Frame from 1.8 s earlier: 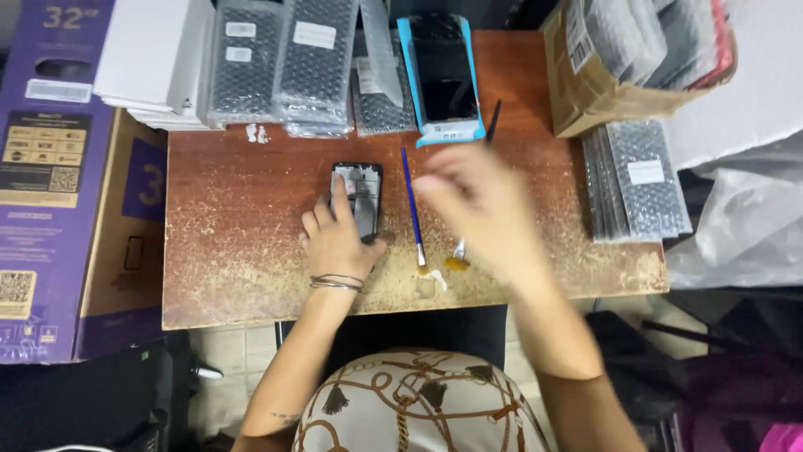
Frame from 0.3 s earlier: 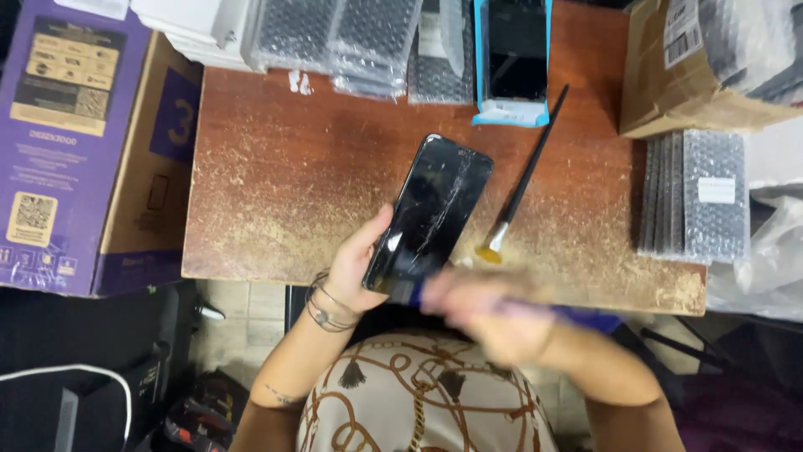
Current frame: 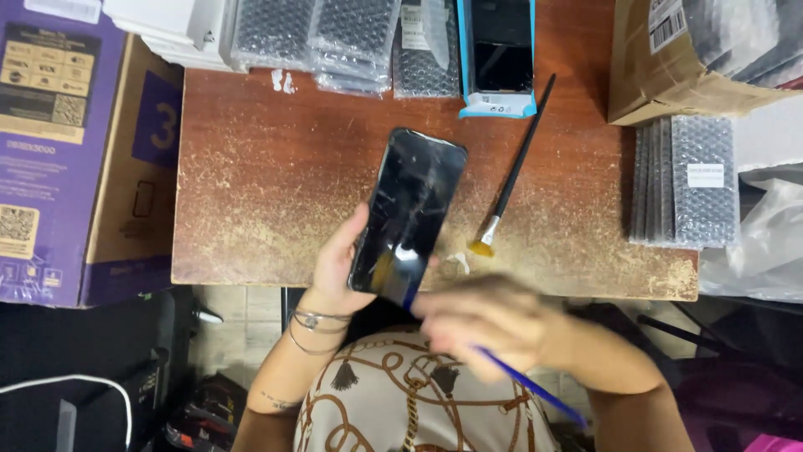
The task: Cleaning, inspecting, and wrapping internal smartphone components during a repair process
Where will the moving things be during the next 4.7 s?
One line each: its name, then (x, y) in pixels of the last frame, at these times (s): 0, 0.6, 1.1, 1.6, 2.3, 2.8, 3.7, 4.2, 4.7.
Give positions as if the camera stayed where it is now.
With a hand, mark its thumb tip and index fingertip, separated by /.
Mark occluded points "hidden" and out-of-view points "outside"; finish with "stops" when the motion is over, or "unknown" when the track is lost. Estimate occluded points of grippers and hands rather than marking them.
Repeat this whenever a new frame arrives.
cracked phone screen assembly: (408, 215) (405, 218) (403, 223) (403, 227) (441, 242) (436, 243) (451, 266) stops
blue-handled brush: (483, 352) (545, 252) (512, 347) (500, 360) (564, 328) (582, 274) (455, 179) stops
left hand: (368, 204)/(420, 195) (362, 211)/(420, 205) (362, 219)/(412, 206) (362, 226)/(409, 210) (404, 239)/(440, 211) (401, 247)/(438, 214) (413, 266)/(453, 238) (421, 268)/(456, 239) (424, 265)/(458, 238)
right hand: (449, 320)/(434, 311) (504, 255)/(498, 256) (468, 347)/(456, 341) (474, 345)/(457, 326) (525, 303)/(510, 283) (557, 276)/(546, 268) (492, 227)/(479, 164) (475, 229)/(475, 181) (475, 229)/(479, 187)

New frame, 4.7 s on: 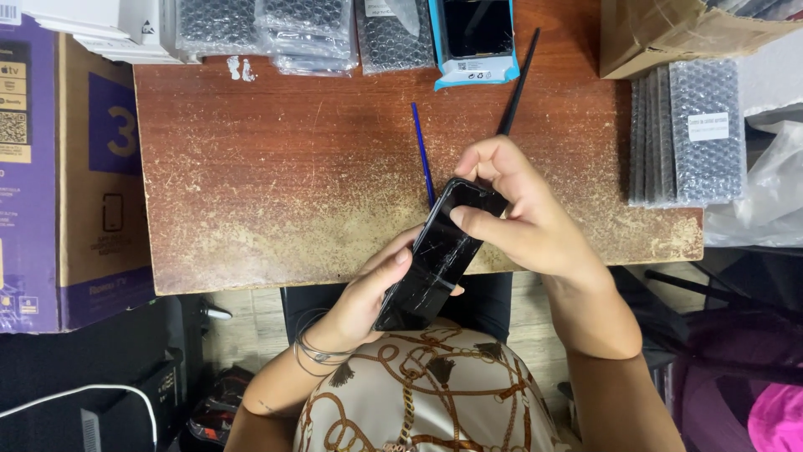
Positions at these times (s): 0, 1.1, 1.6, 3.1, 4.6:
cracked phone screen assembly: (439, 255) (431, 297) (406, 255) (382, 227) (414, 248)
blue-handled brush: (424, 164) (424, 164) (424, 164) (532, 284) (560, 335)
left hand: (404, 261)/(440, 226) (400, 250)/(453, 247) (348, 228)/(457, 241) (415, 251)/(391, 193) (446, 270)/(452, 228)
right hand: (456, 217)/(456, 171) (493, 258)/(476, 254) (452, 190)/(455, 187) (486, 263)/(475, 259) (503, 311)/(486, 300)

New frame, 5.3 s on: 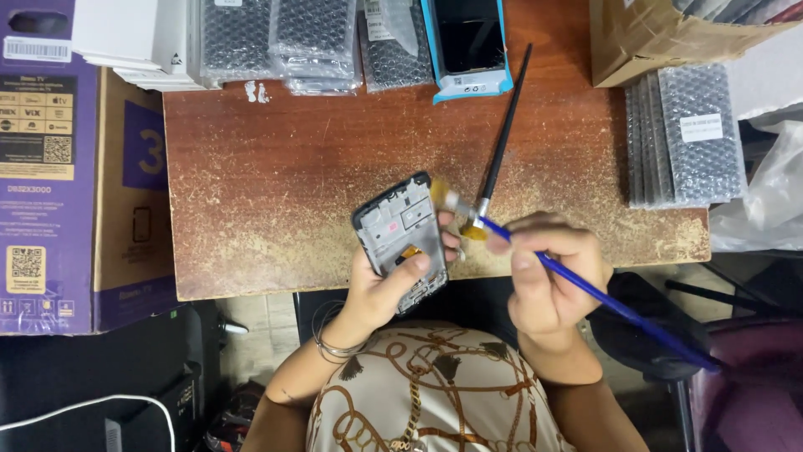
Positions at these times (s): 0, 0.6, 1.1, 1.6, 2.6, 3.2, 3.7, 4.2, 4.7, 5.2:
cracked phone screen assembly: (401, 241) (373, 207) (355, 208) (349, 205) (313, 185) (299, 198) (300, 197) (296, 196) (442, 98) (446, 112)
blue-handled brush: (571, 277) (499, 277) (528, 277) (522, 287) (461, 314) (499, 304) (509, 306) (511, 269) (552, 248) (558, 288)
left hand: (435, 254)/(443, 214) (334, 208)/(407, 164) (319, 250)/(384, 169) (310, 246)/(378, 169) (244, 215)/(341, 146) (234, 234)/(321, 154) (235, 240)/(323, 155) (223, 229)/(330, 151) (420, 201)/(369, 104) (456, 242)/(378, 133)
right hand: (508, 244)/(502, 237) (466, 248)/(462, 244) (468, 261)/(457, 266) (462, 272)/(450, 276) (462, 301)/(456, 303) (472, 287)/(469, 276) (475, 279)/(469, 275) (508, 258)/(498, 241) (482, 239)/(484, 212) (490, 260)/(514, 226)

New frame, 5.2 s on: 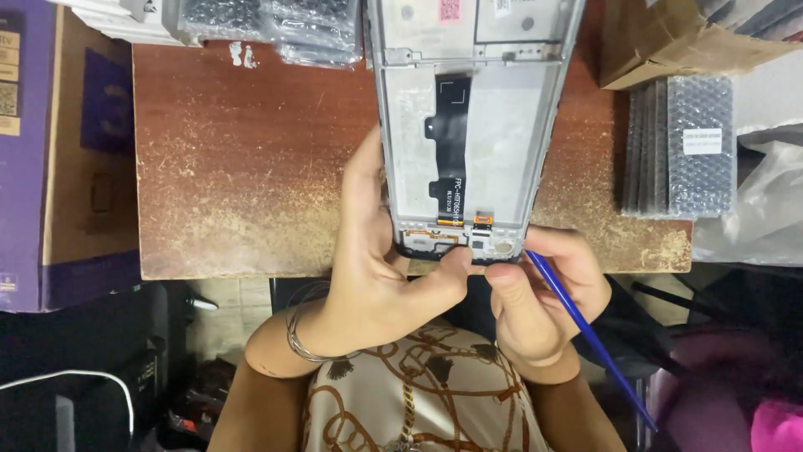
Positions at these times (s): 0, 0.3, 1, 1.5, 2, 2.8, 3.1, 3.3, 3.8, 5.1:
cracked phone screen assembly: (467, 107) (471, 114) (468, 122) (463, 122) (340, 136) (332, 142) (345, 144) (342, 146) (327, 159) (347, 143)
blue-handled brush: (571, 308) (567, 314) (562, 319) (575, 308) (557, 265) (554, 322) (518, 353) (559, 317) (503, 275) (498, 229)
left hand: (466, 250)/(390, 124) (465, 249)/(397, 135) (461, 260)/(401, 156) (458, 262)/(401, 156) (334, 206)/(428, 149) (260, 151)/(370, 114) (277, 149)/(373, 110) (280, 149)/(371, 115) (296, 194)/(376, 140) (308, 148)/(381, 116)
right hand: (497, 270)/(523, 235) (497, 268)/(526, 238) (491, 274)/(526, 247) (505, 270)/(532, 240) (485, 235)/(470, 212) (555, 342)/(517, 300) (505, 341)/(470, 321) (539, 295)/(516, 273) (445, 238)/(475, 240) (442, 211)/(466, 194)

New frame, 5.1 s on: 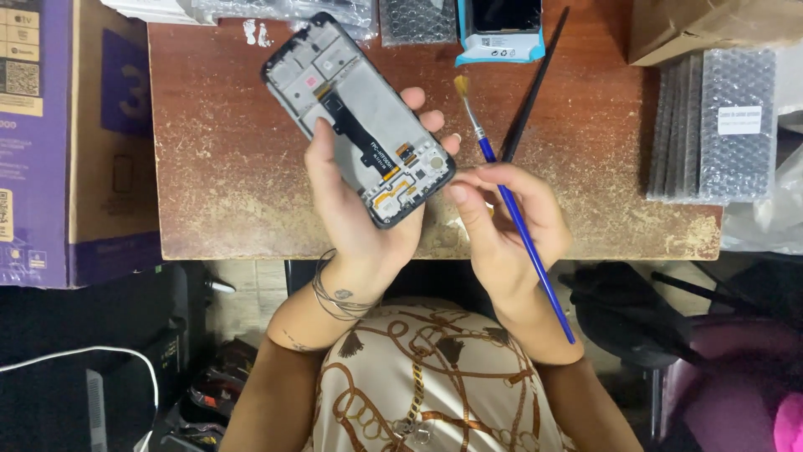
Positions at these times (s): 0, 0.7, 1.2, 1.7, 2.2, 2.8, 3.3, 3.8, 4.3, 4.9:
cracked phone screen assembly: (359, 121) (269, 148) (304, 166) (312, 171) (327, 171) (352, 168) (402, 201) (369, 176) (595, 223) (777, 295)
blue-handled brush: (514, 211) (557, 213) (519, 335) (506, 333) (494, 347) (618, 295) (600, 316) (575, 156) (578, 134) (578, 134)
clear bubble wrap sleeve: hidden hidden hidden hidden hidden outside outside outside outside (461, 4)
left hand: (320, 126)/(394, 92) (225, 170)/(291, 109) (238, 246)/(321, 125) (248, 262)/(332, 127) (261, 258)/(349, 127) (302, 225)/(429, 175) (313, 211)/(460, 202) (386, 202)/(373, 144) (546, 238)/(554, 113) (416, 69)/(386, 27)
right hand: (456, 192)/(481, 174) (525, 193)/(503, 179) (511, 335)/(511, 299) (493, 326)/(493, 294) (462, 338)/(460, 313) (596, 270)/(582, 249) (548, 262)/(530, 240) (552, 157)/(569, 180) (593, 271)/(607, 175) (782, 356)/outside

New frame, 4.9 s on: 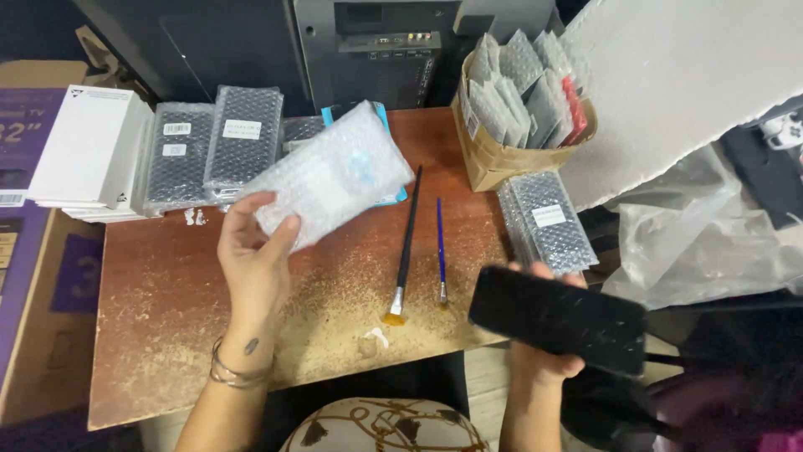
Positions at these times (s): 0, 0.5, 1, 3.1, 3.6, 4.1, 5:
cracked phone screen assembly: (557, 320) (541, 282) (447, 271) hidden hidden hidden hidden
clear bubble wrap sleeve: (329, 176) (342, 260) (370, 268) (557, 209) stops
bubble-wrapped phone screen with white label: (302, 131) (302, 131) (302, 131) (302, 131) (308, 149) (313, 219) (385, 291)
left hand: (293, 219)/(268, 199) (294, 264)/(269, 248) (349, 297)/(330, 236) unknown
right hand: (573, 365)/(566, 278) (481, 332)/(485, 234) (400, 332)/(417, 202) (586, 205)/(614, 210) (318, 224)/(307, 176) (314, 266)/(311, 231) (473, 287)/(477, 268)

